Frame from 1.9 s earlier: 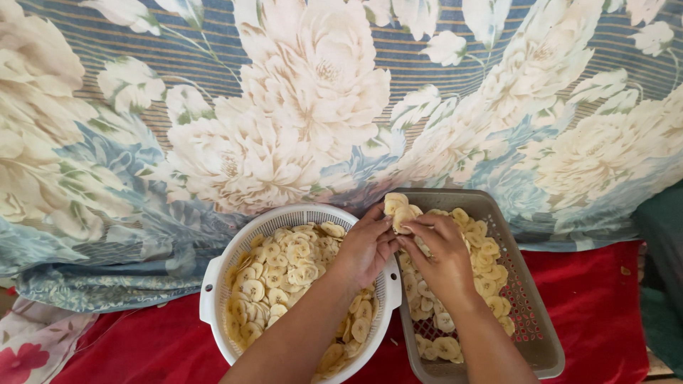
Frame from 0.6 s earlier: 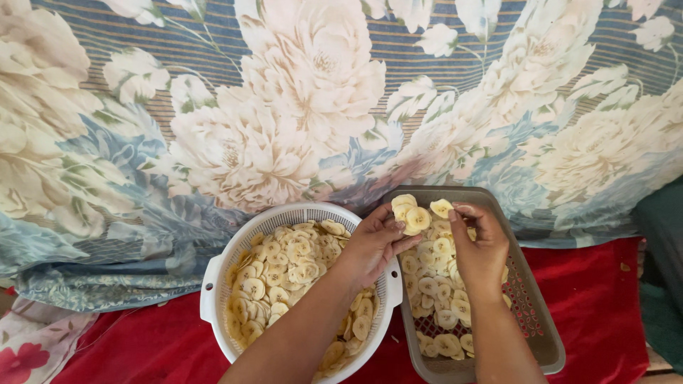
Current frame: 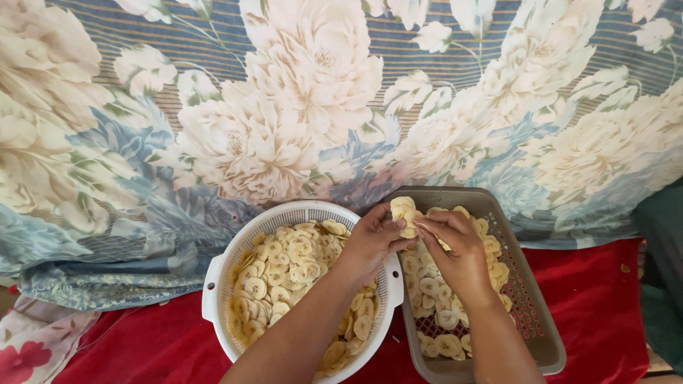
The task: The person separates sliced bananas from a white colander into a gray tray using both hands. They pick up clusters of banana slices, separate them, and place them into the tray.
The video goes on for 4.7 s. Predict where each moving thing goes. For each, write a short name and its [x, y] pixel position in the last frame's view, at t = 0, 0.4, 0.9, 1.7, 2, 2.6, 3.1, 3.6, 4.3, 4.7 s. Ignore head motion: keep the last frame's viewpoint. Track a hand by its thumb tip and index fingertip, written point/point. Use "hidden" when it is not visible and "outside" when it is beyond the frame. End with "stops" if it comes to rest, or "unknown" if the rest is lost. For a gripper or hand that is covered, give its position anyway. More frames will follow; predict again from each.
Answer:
clump of banana slices: [404, 214] [408, 216] [408, 218] [404, 216] [408, 216] [412, 224] [412, 227] [415, 231] [414, 236] [413, 236]
left hand: [403, 221]/[407, 207] [410, 226]/[414, 212] [410, 231]/[410, 214] [401, 215]/[407, 208] [396, 221]/[405, 204] [408, 231]/[417, 217] [410, 227]/[419, 222] [407, 224]/[417, 225] [419, 242]/[421, 233] [416, 239]/[419, 233]
right hand: [421, 234]/[419, 218] [427, 228]/[423, 218] [432, 223]/[433, 214] [433, 230]/[430, 217] [461, 213]/[466, 208] [422, 231]/[420, 216] [424, 230]/[423, 215] [458, 210]/[461, 199] [432, 223]/[435, 218] [437, 223]/[438, 218]

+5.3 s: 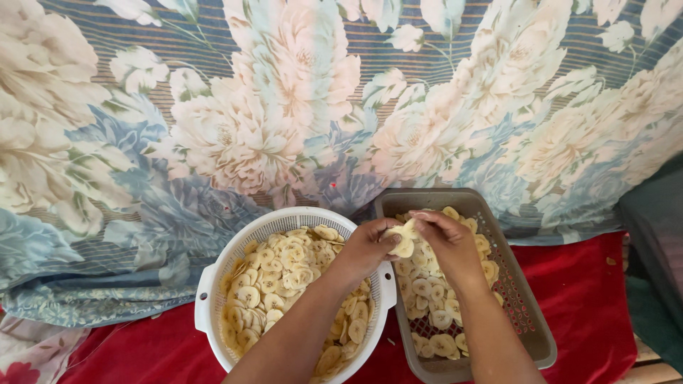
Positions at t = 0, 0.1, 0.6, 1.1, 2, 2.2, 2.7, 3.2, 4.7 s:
clump of banana slices: [402, 239] [402, 236] [400, 223] [403, 231] [399, 231] [401, 231] [398, 227] [393, 225] hidden
single banana slice: [411, 227] [431, 220] hidden hidden hidden hidden hidden hidden hidden
single banana slice: hidden hidden hidden [426, 212] [435, 231] [443, 234] hidden hidden hidden
left hand: [400, 237]/[409, 231] [395, 236]/[406, 224] [391, 228]/[401, 212] [392, 228]/[401, 216] [397, 230]/[403, 223] [395, 236]/[405, 220] [391, 238]/[393, 204] [389, 228]/[383, 198] [317, 306]/[314, 272]
right hand: [419, 224]/[415, 212] [441, 216]/[438, 205] [401, 242]/[401, 225] [441, 214]/[441, 205] [414, 230]/[417, 212] [422, 225]/[420, 214] [410, 233]/[410, 215] [471, 209]/[478, 204] [456, 213]/[459, 205]

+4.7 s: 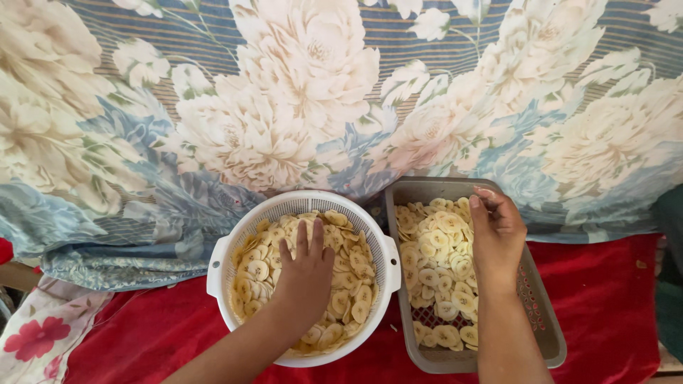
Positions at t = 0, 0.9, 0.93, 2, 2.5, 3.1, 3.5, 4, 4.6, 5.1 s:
clump of banana slices: hidden [313, 231] [317, 227] [406, 213] [408, 221] [402, 217] [401, 222] [399, 218] [398, 224] [394, 213]
left hand: [321, 283]/[320, 251] [306, 230]/[316, 212] [309, 226]/[319, 208] [400, 211]/[407, 202] [401, 213]/[409, 203] [391, 204]/[405, 198] [394, 208]/[408, 202] [393, 211]/[401, 200] [390, 209]/[400, 206] [384, 206]/[394, 195]
right hand: [473, 200]/[478, 192] [450, 206]/[451, 196] [445, 208]/[447, 198] [411, 222]/[415, 205] [424, 215]/[421, 207] [411, 225]/[411, 204] [414, 218]/[411, 209] [456, 201]/[457, 192] [435, 207]/[432, 190] [399, 233]/[402, 210]

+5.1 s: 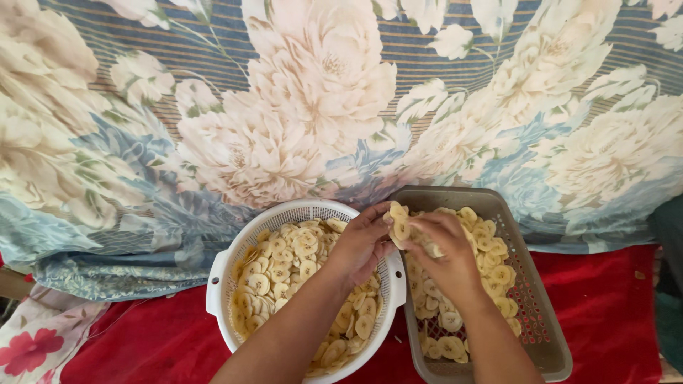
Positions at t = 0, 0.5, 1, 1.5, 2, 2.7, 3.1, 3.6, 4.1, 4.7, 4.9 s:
clump of banana slices: [399, 224] [404, 228] [404, 224] [409, 230] [411, 234] [412, 248] [409, 246] [414, 251] [413, 251] [399, 231] [368, 209]
left hand: [389, 216]/[398, 205] [399, 226]/[401, 210] [411, 238]/[407, 211] [414, 245]/[415, 217] [410, 247]/[416, 223] [422, 246]/[425, 243] [421, 243]/[420, 237] [417, 235]/[419, 240] [413, 236]/[419, 237] [394, 215]/[401, 218] [354, 197]/[365, 193]
right hand: [406, 245]/[409, 222] [430, 223]/[427, 212] [418, 232]/[426, 218] [423, 228]/[424, 221] [451, 218]/[454, 210] [427, 229]/[425, 226] [426, 230]/[425, 227] [428, 232]/[427, 229] [437, 227]/[437, 221] [492, 209]/[500, 204] [486, 207]/[492, 204]

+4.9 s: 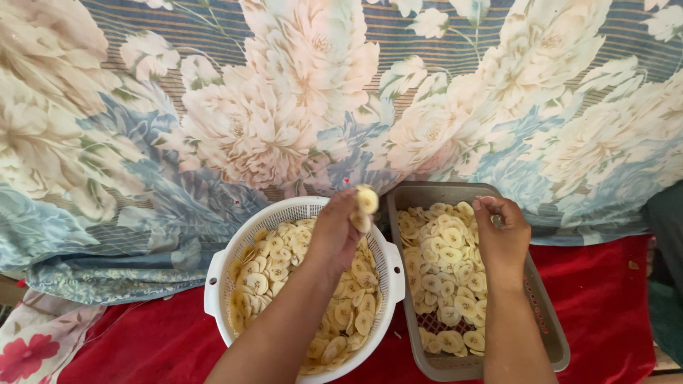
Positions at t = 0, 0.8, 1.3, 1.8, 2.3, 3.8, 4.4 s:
clump of banana slices: [364, 207] [388, 225] [389, 218] [393, 219] [398, 225] [403, 222] [396, 218]
single banana slice: hidden hidden hidden [461, 201] [448, 235] hidden hidden
left hand: [349, 194]/[361, 191] [388, 231]/[395, 203] [388, 224]/[392, 198] [380, 211]/[391, 203] [393, 235]/[399, 204] [404, 237]/[408, 199] [395, 227]/[396, 199]
right hand: [479, 204]/[484, 200] [422, 225]/[416, 210] [425, 229]/[428, 210] [463, 210]/[464, 204] [423, 228]/[423, 211] [411, 226]/[417, 217] [463, 207]/[464, 203]

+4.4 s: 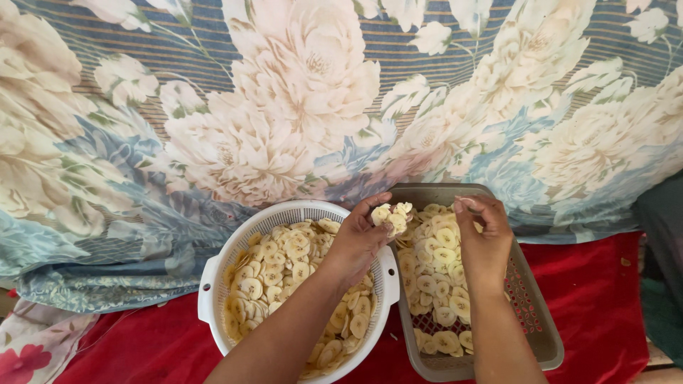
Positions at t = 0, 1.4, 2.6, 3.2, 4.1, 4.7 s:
left hand: [391, 227]/[391, 198] [378, 214]/[392, 205] [388, 236]/[392, 200] [382, 215]/[386, 217] [383, 224]/[380, 211] [380, 223]/[378, 208]
right hand: [459, 205]/[459, 201] [408, 227]/[403, 216] [400, 234]/[403, 222] [409, 230]/[409, 221] [406, 234]/[403, 221] [445, 212]/[445, 208]

